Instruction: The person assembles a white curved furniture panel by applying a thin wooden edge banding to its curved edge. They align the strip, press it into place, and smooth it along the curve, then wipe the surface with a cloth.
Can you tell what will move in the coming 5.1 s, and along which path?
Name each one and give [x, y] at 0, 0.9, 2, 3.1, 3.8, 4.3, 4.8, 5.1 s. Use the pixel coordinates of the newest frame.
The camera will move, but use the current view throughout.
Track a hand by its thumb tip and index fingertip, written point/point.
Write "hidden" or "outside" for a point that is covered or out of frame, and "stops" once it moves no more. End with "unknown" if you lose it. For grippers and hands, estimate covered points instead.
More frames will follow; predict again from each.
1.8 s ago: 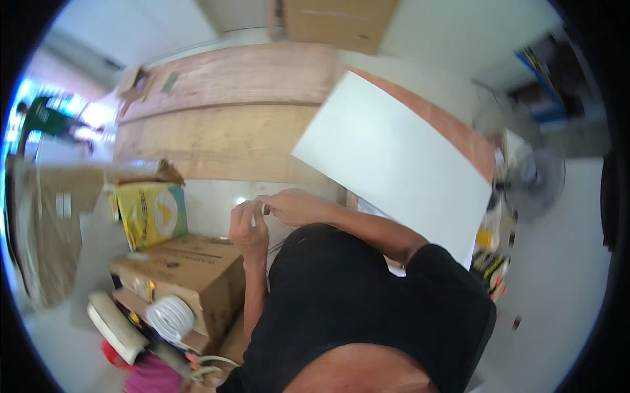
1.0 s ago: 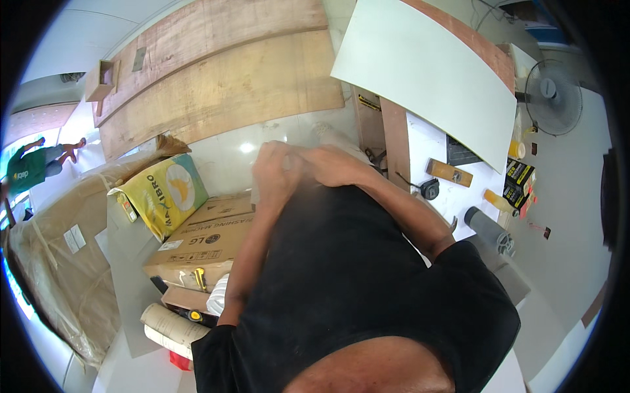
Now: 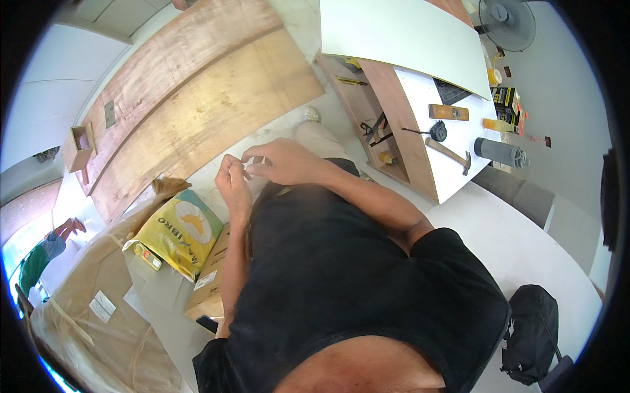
plywood panel with one white face: [451, 9] [451, 9] [451, 9] outside outside outside outside outside
white laminated panel: [404, 37] [404, 37] [404, 37] [412, 22] [415, 47] [421, 63] [420, 54] [431, 40]
left hand: [235, 163]/[243, 171] [243, 141]/[243, 137] [284, 77]/[284, 74] outside outside outside outside unknown
right hand: [252, 173]/[250, 166] [253, 137]/[252, 140] [581, 152]/[587, 155] [406, 70]/[391, 76] [417, 102]/[401, 114] [426, 117]/[411, 127] [427, 105]/[421, 123] [427, 96]/[431, 108]

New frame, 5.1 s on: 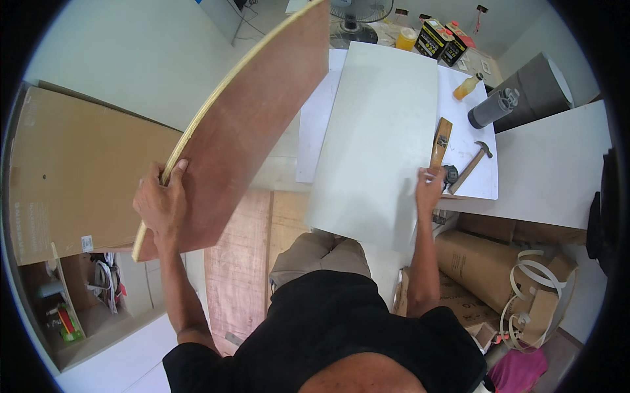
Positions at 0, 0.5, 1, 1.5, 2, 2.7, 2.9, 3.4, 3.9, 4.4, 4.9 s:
plywood panel with one white face: [241, 138] [279, 178] [346, 184] [384, 200] [392, 216] [368, 192] [370, 175] [375, 154] [353, 139] [303, 148] [303, 147]
white laminated panel: [374, 142] [368, 169] stops
left hand: [182, 163]/[167, 177] [172, 254]/[156, 267] [187, 187]/[183, 194] [302, 151]/[296, 159] [332, 219]/[332, 177] [312, 222]/[318, 207] [307, 198]/[311, 183] [301, 151]/[294, 136] [254, 155]/[241, 139] [221, 155]/[213, 146] [222, 152]/[214, 143]
right hand: [417, 167]/[428, 166] [298, 144]/[280, 150] [378, 183]/[378, 170] [436, 201]/[440, 188] [450, 194]/[453, 185] [440, 161]/[443, 157] [444, 147]/[442, 148] [396, 143]/[429, 109] [356, 136]/[351, 101] [339, 141]/[334, 102] [275, 138]/[260, 91]

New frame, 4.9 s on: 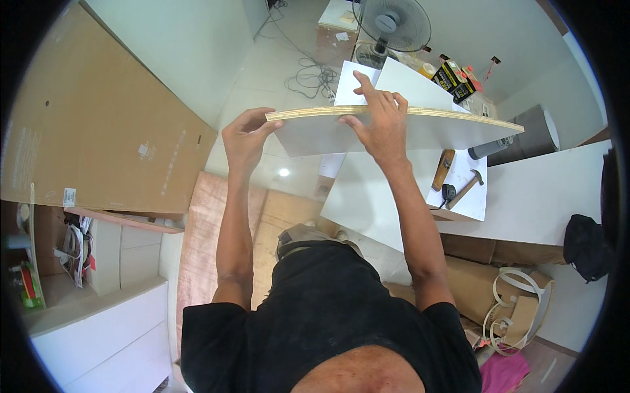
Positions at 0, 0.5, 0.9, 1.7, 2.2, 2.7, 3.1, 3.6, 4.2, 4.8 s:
plywood panel with one white face: [379, 131] [380, 130] [376, 127] [376, 129] [391, 132] [401, 129] [409, 130] [401, 133] [411, 129] [398, 129]
left hand: [280, 121]/[272, 111] [280, 122]/[273, 112] [286, 123]/[273, 107] [267, 114]/[265, 102] [285, 129]/[275, 120] [283, 126]/[275, 121] [280, 126]/[273, 122] [280, 124]/[272, 117] [278, 126]/[271, 122] [285, 125]/[275, 121]
right hand: [342, 121]/[355, 75] [344, 114]/[348, 81] [370, 106]/[373, 91] [368, 106]/[370, 89] [392, 100]/[391, 79] [470, 128]/[491, 108] [490, 111]/[489, 105] [403, 141]/[419, 110] [513, 131]/[520, 126] [375, 138]/[393, 107]

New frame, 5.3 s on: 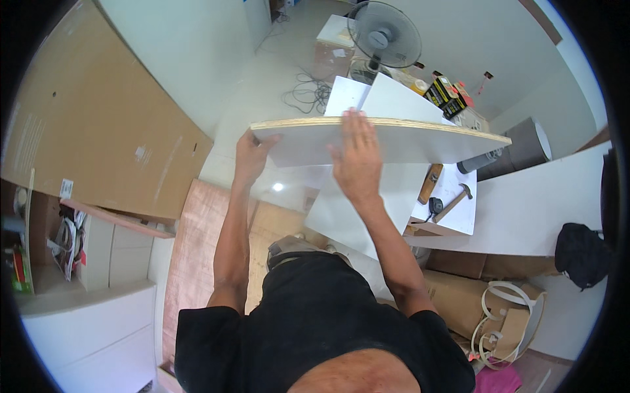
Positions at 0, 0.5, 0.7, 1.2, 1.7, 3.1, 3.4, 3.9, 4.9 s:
plywood panel with one white face: [379, 140] [371, 142] [368, 141] [367, 95] [441, 116] [510, 144] [498, 91] [509, 108] [472, 125]
left hand: [278, 135]/[274, 128] [277, 137]/[274, 125] [281, 135]/[275, 126] [248, 100]/[242, 93] outside outside unknown
right hand: [330, 147]/[348, 114] [276, 156]/[266, 120] [360, 133]/[368, 102] [418, 88]/[432, 70] [572, 80]/[574, 86] [584, 236]/[576, 235] [568, 211]/[555, 194] [542, 220]/[535, 206] [504, 203]/[499, 185]

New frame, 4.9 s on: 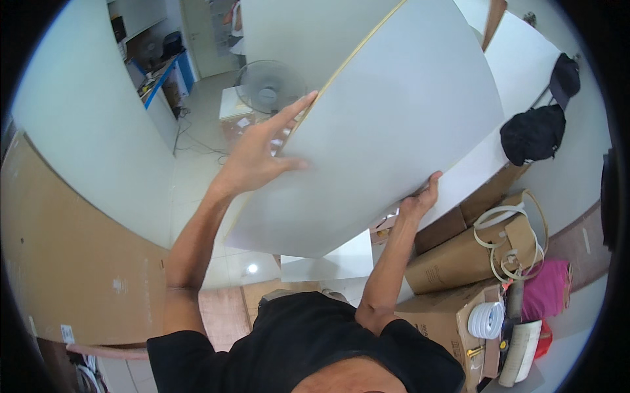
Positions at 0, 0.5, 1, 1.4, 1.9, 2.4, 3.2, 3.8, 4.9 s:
plywood panel with one white face: [374, 138] [348, 150] [340, 156] [350, 173] [380, 190] [389, 192] [389, 193] [390, 192] [388, 188]
white edge banding strip: [500, 216] [500, 216] [500, 216] [500, 216] [500, 216] [500, 216] [500, 216] [508, 216] [537, 198]
left hand: [314, 167]/[311, 104] [276, 82]/[287, 100] [300, 95]/[288, 99] [316, 87]/[304, 83] [362, 133]/[354, 130] [364, 145]/[357, 143] [368, 157]/[363, 153] [368, 153]/[363, 153] [361, 158]/[360, 153]
right hand: [440, 173]/[430, 161] [424, 171]/[417, 162] [405, 184]/[390, 172] [374, 214]/[356, 210] [362, 227]/[356, 224] [425, 251]/[422, 252] [527, 220]/[532, 207] [524, 218]/[525, 211] [563, 186]/[562, 181]

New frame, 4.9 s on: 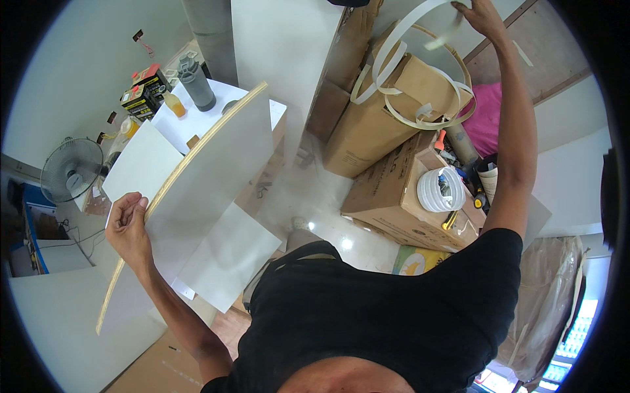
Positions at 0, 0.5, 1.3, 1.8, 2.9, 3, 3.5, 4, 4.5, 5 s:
plywood panel with one white face: [197, 187] [195, 192] [175, 226] [169, 230] [165, 248] [166, 244] [158, 267] [161, 267] [158, 264] [154, 267]
white edge banding strip: [418, 29] [364, 150] [233, 181] [215, 139] [284, 119] [283, 121] [228, 191] [175, 243] [205, 260] [207, 201]
left hand: [141, 199]/[137, 195] [123, 196]/[134, 192] [145, 231]/[155, 203] [141, 213]/[140, 201] [157, 218]/[160, 228] [156, 216]/[159, 227] [161, 222]/[168, 235] [160, 219]/[168, 227] [78, 299]/[90, 295] unknown
right hand: [455, 2]/outside [374, 154]/[356, 145] [238, 162]/[222, 142] [272, 121]/[273, 127] [426, 64]/[428, 64] [420, 72]/[418, 70] [300, 161]/[283, 157] [165, 218]/[156, 192] [165, 207]/[166, 198] [162, 206]/[161, 198]

